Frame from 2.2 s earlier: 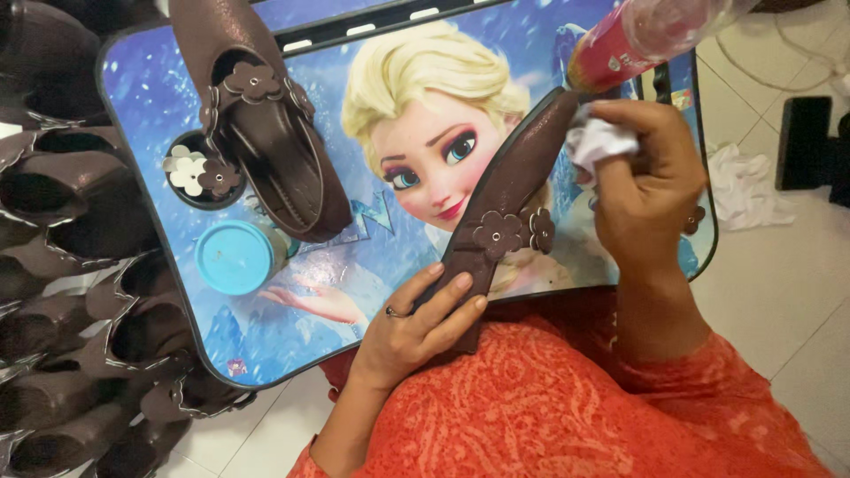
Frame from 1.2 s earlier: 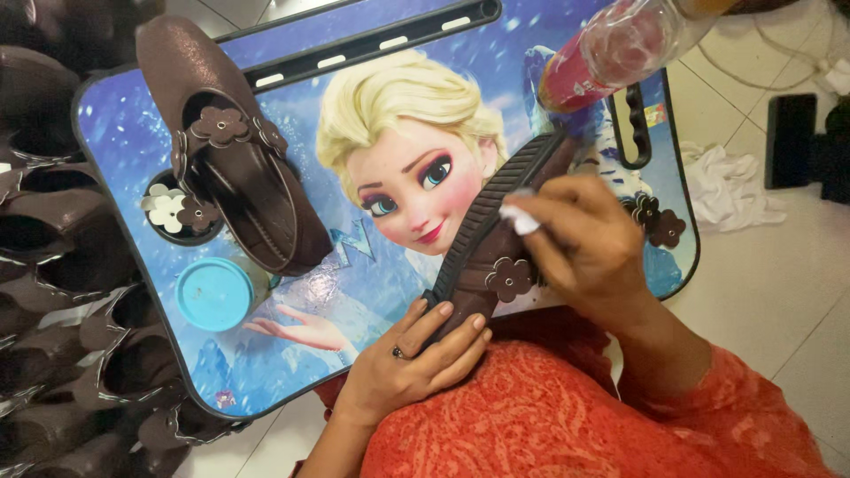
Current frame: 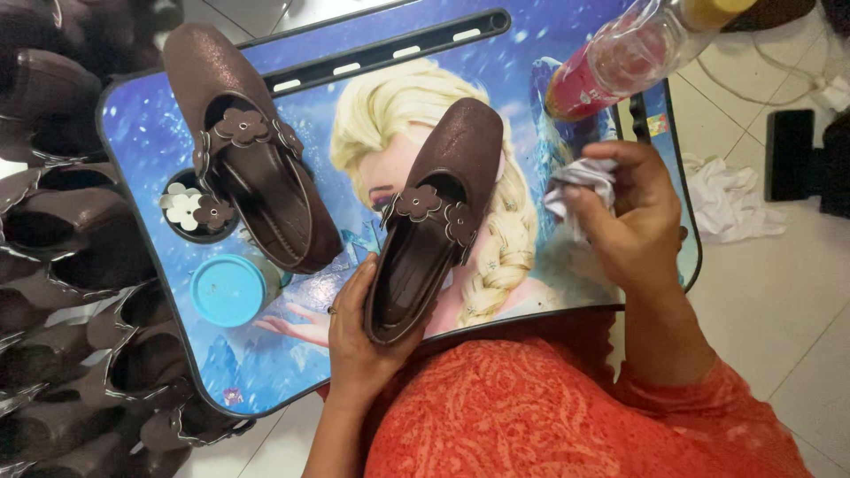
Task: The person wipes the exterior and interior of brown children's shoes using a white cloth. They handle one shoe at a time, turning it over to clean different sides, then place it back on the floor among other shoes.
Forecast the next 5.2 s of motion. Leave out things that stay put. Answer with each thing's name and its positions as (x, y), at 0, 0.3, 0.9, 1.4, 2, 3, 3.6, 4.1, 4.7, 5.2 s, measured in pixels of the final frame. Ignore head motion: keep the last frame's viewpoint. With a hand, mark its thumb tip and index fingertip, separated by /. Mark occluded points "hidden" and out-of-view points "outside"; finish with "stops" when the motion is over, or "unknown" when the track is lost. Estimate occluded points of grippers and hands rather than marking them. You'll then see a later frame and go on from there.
brown shoe with flower strap: (433, 216) (430, 219) (426, 223) (429, 224) (423, 228) (430, 223) (458, 214) (461, 217) (421, 203) (431, 205)
small white wiping cloth: (582, 186) (570, 206) (537, 220) (557, 238) (760, 32) (712, 138) hidden hidden (628, 195) (435, 298)
plastic bottle with red label and yellow cap: (631, 53) (631, 53) (631, 53) (631, 53) (631, 53) (660, 93) (677, 82) (662, 93) (638, 111) (638, 111)
left hand: (423, 313)/(368, 266) (420, 315)/(366, 266) (421, 315)/(358, 266) (422, 315)/(360, 266) (421, 314)/(359, 260) (429, 313)/(367, 264) (448, 315)/(391, 265) (455, 325)/(396, 262) (350, 289)/(379, 251) (363, 289)/(375, 252)
right hand: (569, 192)/(582, 151) (580, 208)/(578, 184) (541, 229)/(542, 197) (576, 235)/(579, 230) (738, 22)/(740, 19) (778, 76)/(747, 61) (764, 73)/(773, 53) unknown

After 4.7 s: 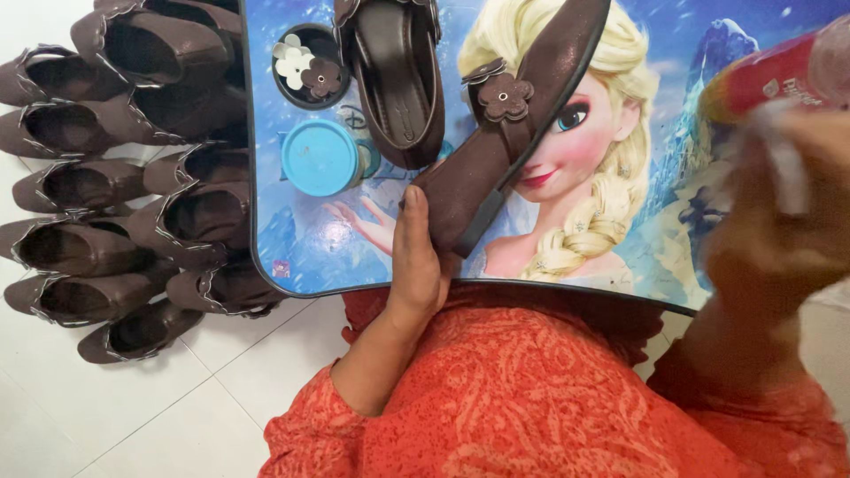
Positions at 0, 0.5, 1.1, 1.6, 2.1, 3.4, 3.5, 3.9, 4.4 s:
brown shoe with flower strap: (511, 126) (523, 130) (508, 132) (527, 188) (521, 210) (545, 251) (550, 262) (552, 270) (517, 234)
small white wiping cloth: (781, 159) (501, 223) (562, 183) (631, 103) (614, 131) (743, 239) (716, 235) (691, 247) (700, 218)
left hand: (408, 192)/(445, 167) (424, 194)/(441, 167) (408, 194)/(435, 169) (477, 324)/(460, 234) (479, 164)/(480, 135) (562, 236)/(575, 144) (570, 247)/(582, 158) (582, 243)/(596, 159) (524, 180)/(527, 110)
right hand: (695, 145)/(719, 133) (513, 230)/(494, 214) (569, 183)/(559, 169) (625, 105)/(621, 77) (591, 137)/(593, 120) (694, 207)/(711, 193) (663, 200)/(684, 183) (631, 217)/(672, 203) (639, 172)/(679, 158)

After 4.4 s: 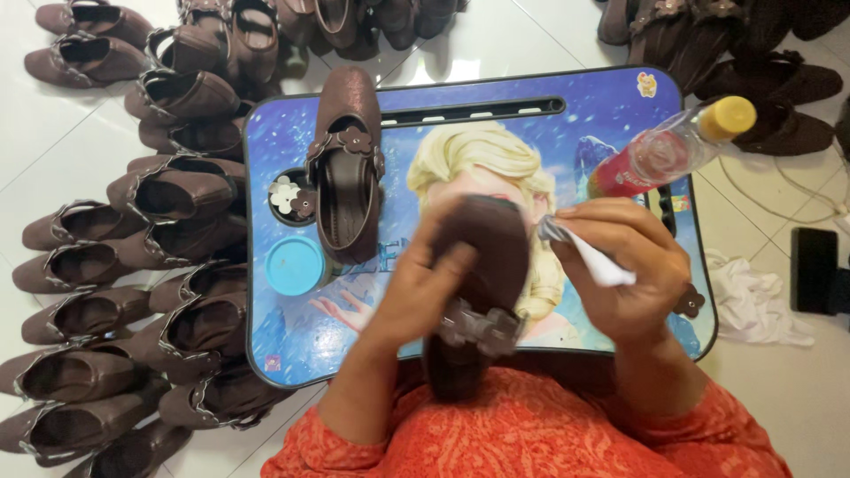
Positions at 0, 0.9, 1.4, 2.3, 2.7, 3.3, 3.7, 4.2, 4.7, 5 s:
brown shoe with flower strap: (475, 292) (464, 289) (457, 287) (480, 193) (478, 192) (477, 192) (483, 182) (497, 170) (501, 175) (474, 197)
small white wiping cloth: (587, 252) (516, 268) (514, 282) (751, 145) (757, 203) (749, 170) (757, 162) (539, 258) (524, 268) (575, 223)
plastic bottle with red label and yellow cap: (664, 153) (664, 153) (664, 153) (672, 146) (714, 158) (661, 157) (640, 153) stops
left hand: (471, 248)/(466, 198) (432, 211)/(476, 208) (424, 203)/(475, 195) (441, 187)/(424, 150) (440, 269)/(427, 231) (523, 305)/(511, 271) (461, 229)/(497, 210) (469, 231)/(503, 202) (471, 230)/(504, 207) (421, 255)/(441, 204)
right hand: (541, 228)/(559, 213) (522, 266)/(491, 247) (525, 279)/(488, 258) (732, 143)/(726, 114) (725, 160)/(723, 132) (727, 160)/(730, 132) (747, 147)/(761, 122) (518, 231)/(531, 218) (511, 242)/(515, 226) (557, 192)/(565, 194)

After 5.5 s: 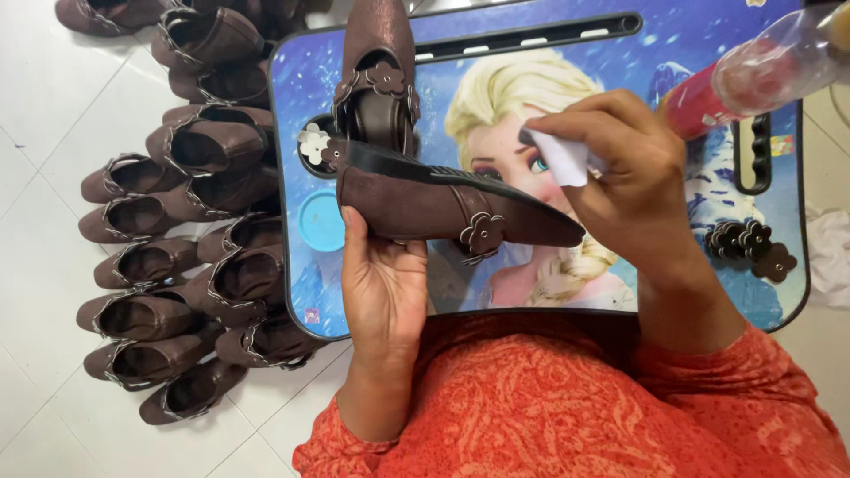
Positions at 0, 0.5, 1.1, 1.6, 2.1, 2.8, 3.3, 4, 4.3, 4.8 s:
brown shoe with flower strap: (445, 202) (433, 199) (434, 199) (431, 198) (428, 199) (424, 198) (424, 198) (424, 197) (426, 198) (447, 199)
small white wiping cloth: (560, 157) (533, 219) (617, 235) (599, 245) (608, 260) (605, 235) (593, 243) (598, 248) (605, 245) (626, 234)
left hand: (344, 215)/(365, 186) (339, 209)/(361, 178) (336, 206)/(354, 174) (331, 205)/(349, 174) (331, 205)/(349, 174) (332, 203)/(350, 172) (336, 202)/(352, 168) (336, 202)/(354, 168) (335, 204)/(351, 171) (360, 205)/(382, 167)
right hand: (546, 146)/(539, 122) (552, 217)/(513, 200) (638, 234)/(611, 200) (602, 243)/(590, 225) (605, 253)/(599, 235) (584, 229)/(588, 210) (571, 230)/(581, 213) (579, 234)/(586, 218) (583, 226)/(595, 216) (597, 222)/(603, 211)

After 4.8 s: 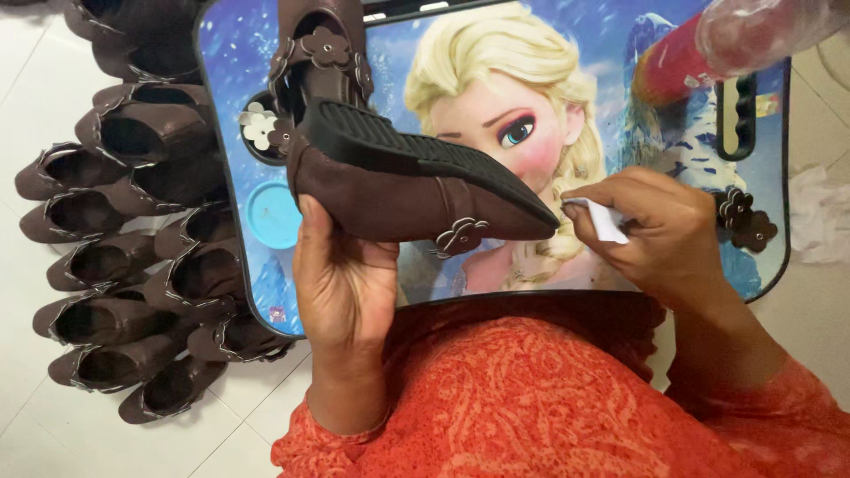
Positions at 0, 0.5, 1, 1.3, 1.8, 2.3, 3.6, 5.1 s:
brown shoe with flower strap: (412, 183) (398, 177) (407, 171) (423, 131) (547, 25) outside stops
brown shoe with flower strap: (323, 56) (323, 56) (323, 56) (323, 56) (323, 56) (327, 58) (497, 62) (424, 172)
small white wiping cloth: (600, 219) (503, 180) (547, 201) (600, 240) (633, 256) (617, 222) outside hidden
plastic bottle with red label and yellow cap: (737, 42) (737, 42) (737, 42) (737, 42) (737, 42) (737, 42) (737, 42) outside
left hand: (302, 205)/(327, 159) (306, 201)/(329, 162) (303, 190)/(329, 152) (298, 150)/(352, 94) (575, 151)/(599, 89) (385, 171)/(335, 117) (580, 165)/(587, 145) (448, 112)/outside
right hand: (570, 206)/(575, 195) (473, 180)/(480, 161) (521, 201)/(535, 181) (571, 236)/(580, 225) (616, 245)/(609, 236) (610, 209)/(596, 204) outside outside

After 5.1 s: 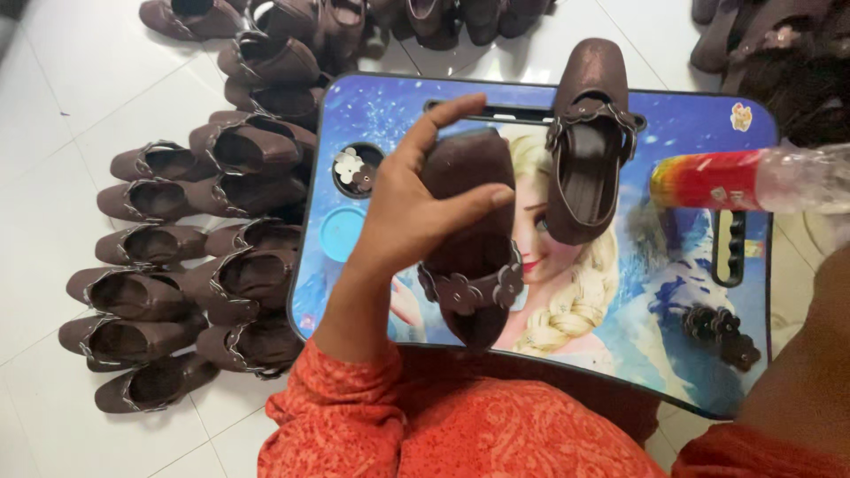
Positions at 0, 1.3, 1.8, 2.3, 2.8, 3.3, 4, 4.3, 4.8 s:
brown shoe with flower strap: (470, 239) (375, 269) (403, 262) (389, 268) (441, 293) (445, 298) (445, 300) (442, 298) (453, 301)
small white wiping cloth: hidden (497, 238) (489, 307) (523, 241) (474, 251) (496, 235) (482, 227) (506, 335) (481, 368)
plastic bottle with red label and yellow cap: (754, 181) (698, 163) stops
left hand: (500, 201)/(479, 117) (395, 254)/(443, 167) (413, 291)/(473, 178) (394, 264)/(453, 164) (414, 178)/(480, 190) (424, 192)/(484, 208) (430, 200)/(479, 224) (429, 203)/(475, 213) (444, 204)/(475, 217)
right hand: (792, 161)/(828, 144) (478, 227)/(478, 205) (484, 263)/(479, 250) (501, 215)/(504, 201) (458, 265)/(462, 235) (481, 235)/(479, 220) (483, 236)/(480, 213) (502, 325)/(497, 307) (484, 371)/(474, 353)

